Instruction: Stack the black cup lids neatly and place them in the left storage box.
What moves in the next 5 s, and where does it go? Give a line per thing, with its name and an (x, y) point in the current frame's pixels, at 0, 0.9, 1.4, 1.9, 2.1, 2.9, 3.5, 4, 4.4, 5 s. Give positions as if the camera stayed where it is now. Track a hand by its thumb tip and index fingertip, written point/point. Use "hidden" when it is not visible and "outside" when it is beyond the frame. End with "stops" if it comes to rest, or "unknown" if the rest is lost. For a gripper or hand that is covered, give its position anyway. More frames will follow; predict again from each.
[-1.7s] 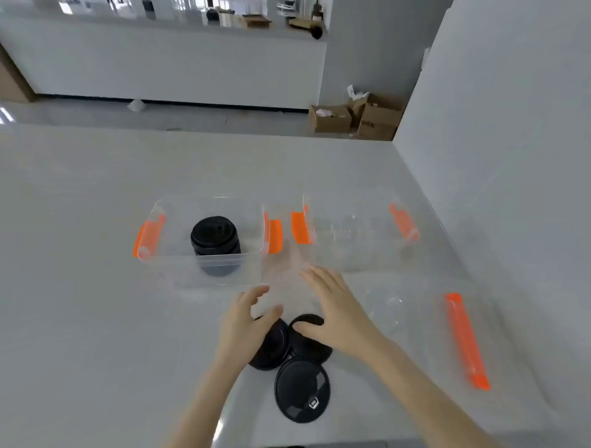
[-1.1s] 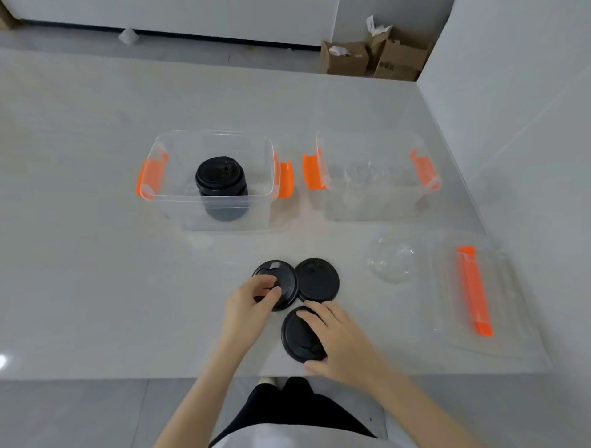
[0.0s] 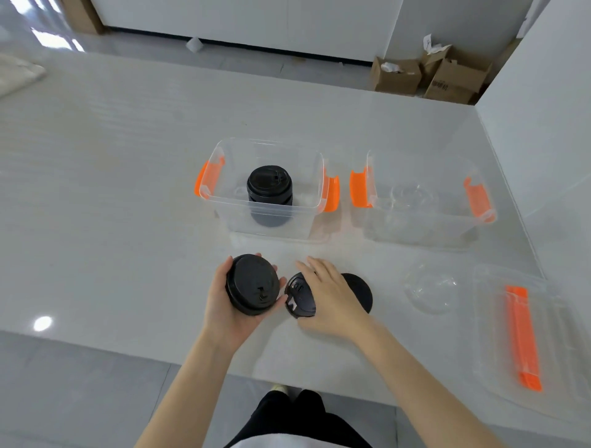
black cup lid: (303, 296) (280, 292) (282, 293) (287, 283) (291, 285) hidden hidden hidden hidden hidden
black cup lid: (354, 294) (354, 294) (354, 294) (344, 294) (343, 288) (311, 262) (281, 170) (268, 136) (265, 158) (267, 172)
left hand: (235, 256)/(263, 257) (280, 261)/(299, 277) (285, 256)/(311, 279) (283, 259)/(308, 270) (286, 260)/(309, 271) (307, 235)/(326, 249) (267, 149)/(303, 162) (253, 125)/(274, 127) (244, 149)/(254, 165) (256, 164)/(255, 179)
right hand: (294, 317)/(295, 259) (290, 318)/(257, 265) (300, 297)/(258, 283) (332, 316)/(357, 273) (327, 303)/(355, 272) (331, 278)/(292, 237) (308, 195)/(313, 154) (284, 141)/(280, 146) (276, 159)/(282, 165) (275, 160)/(283, 169)

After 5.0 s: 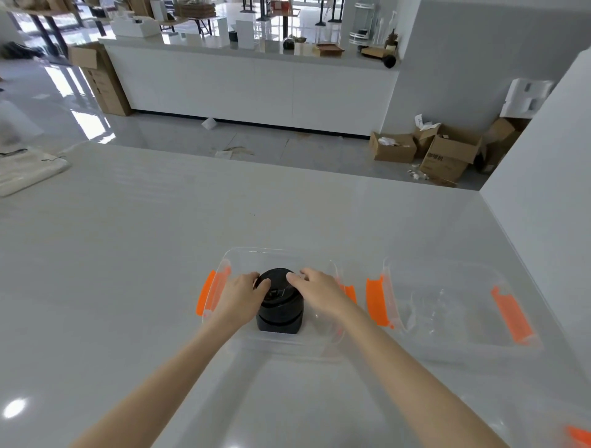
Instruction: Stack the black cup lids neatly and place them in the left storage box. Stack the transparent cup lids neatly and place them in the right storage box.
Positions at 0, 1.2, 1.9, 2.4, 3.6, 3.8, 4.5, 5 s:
transparent dome cup lid: hidden (473, 426) (470, 417) (448, 398) (445, 300) (444, 303) (443, 306) (442, 317)
left hand: (266, 278)/(265, 293) (396, 410)/(415, 422) (418, 385)/(437, 400) (440, 365)/(473, 388) (432, 286)/(420, 289) (432, 290)/(416, 289) (429, 299)/(420, 288) (424, 314)/(418, 294)
right hand: (287, 273)/(295, 276) outside/(493, 390) (449, 441)/(489, 388) (431, 441)/(460, 348) (470, 294)/(464, 299) (469, 297)/(463, 302) (469, 300)/(469, 302) (473, 314)/(465, 317)

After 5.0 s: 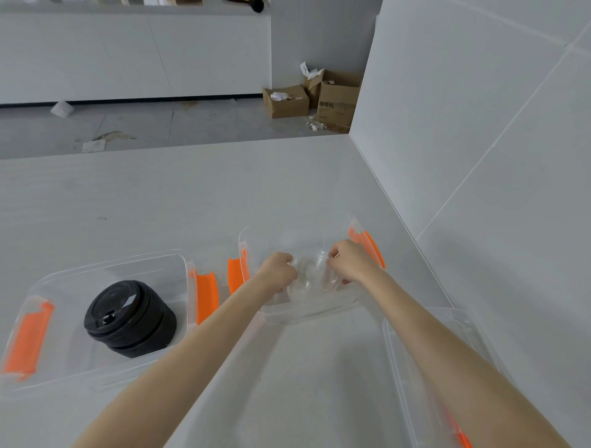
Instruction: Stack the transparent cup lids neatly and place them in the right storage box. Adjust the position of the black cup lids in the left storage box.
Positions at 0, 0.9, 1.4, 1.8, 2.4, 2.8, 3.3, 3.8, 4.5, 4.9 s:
black cup lid: (115, 308) (115, 308) (115, 308) (115, 308) (123, 303) (123, 310) (127, 306) stops
left hand: (292, 276)/(289, 257) (290, 271)/(294, 258) (164, 268)/(177, 261) (87, 307)/(58, 321) (101, 311)/(109, 310) (98, 319)/(108, 316) (102, 315)/(108, 317) (102, 315)/(106, 320) (187, 291)/(191, 260) (348, 334)/(351, 304)
right hand: (335, 261)/(333, 264) (329, 252)/(332, 266) (211, 245)/(208, 247) (138, 283)/(150, 294) (126, 300)/(149, 307) (128, 311)/(145, 315) (135, 303)/(150, 307) (145, 297)/(153, 306) (211, 259)/(199, 252) (430, 323)/(415, 310)

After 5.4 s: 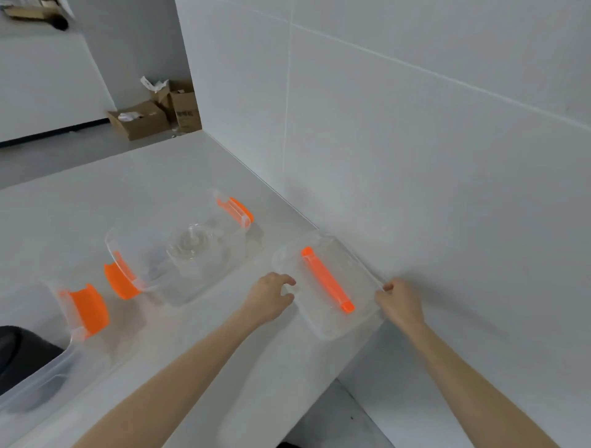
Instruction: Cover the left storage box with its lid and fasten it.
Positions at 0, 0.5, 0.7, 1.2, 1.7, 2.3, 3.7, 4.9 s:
clear box lid with orange handle: (328, 280) (328, 281) (330, 271) (261, 201) outside outside outside hidden
left hand: (290, 294)/(293, 282) (291, 300)/(296, 287) (293, 293)/(297, 282) (208, 231)/(214, 219) outside outside outside (285, 267)/(280, 248)
right hand: (379, 294)/(384, 292) (386, 296)/(382, 301) (391, 278)/(386, 286) (328, 193)/(323, 196) (61, 296)/(8, 286) (87, 336)/(33, 359) (63, 293)/(54, 283) (372, 304)/(376, 301)

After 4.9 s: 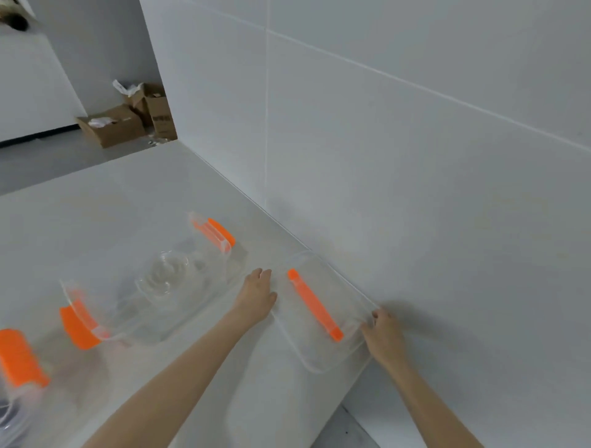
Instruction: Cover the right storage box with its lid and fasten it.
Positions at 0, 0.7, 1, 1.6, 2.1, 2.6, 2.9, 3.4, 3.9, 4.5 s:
clear box lid with orange handle: (315, 305) (300, 253) (230, 228) (135, 257) (147, 257) (150, 258) (151, 260) (152, 260) (151, 259) (143, 260)
left hand: (271, 292)/(265, 270) (226, 239)/(241, 232) (123, 231)/(141, 236) (35, 291)/(44, 263) (76, 274)/(63, 257) (87, 284)/(85, 290) (88, 288)/(91, 290) (92, 289)/(77, 314) (79, 291)/(79, 308) (75, 270)/(21, 242)
right hand: (365, 328)/(370, 324) (357, 262)/(351, 255) (313, 224)/(296, 206) (202, 230)/(202, 224) (213, 229)/(218, 243) (212, 226)/(218, 230) (195, 223)/(220, 234) (210, 237)/(216, 240) (212, 223)/(223, 234) (179, 199)/(189, 182)

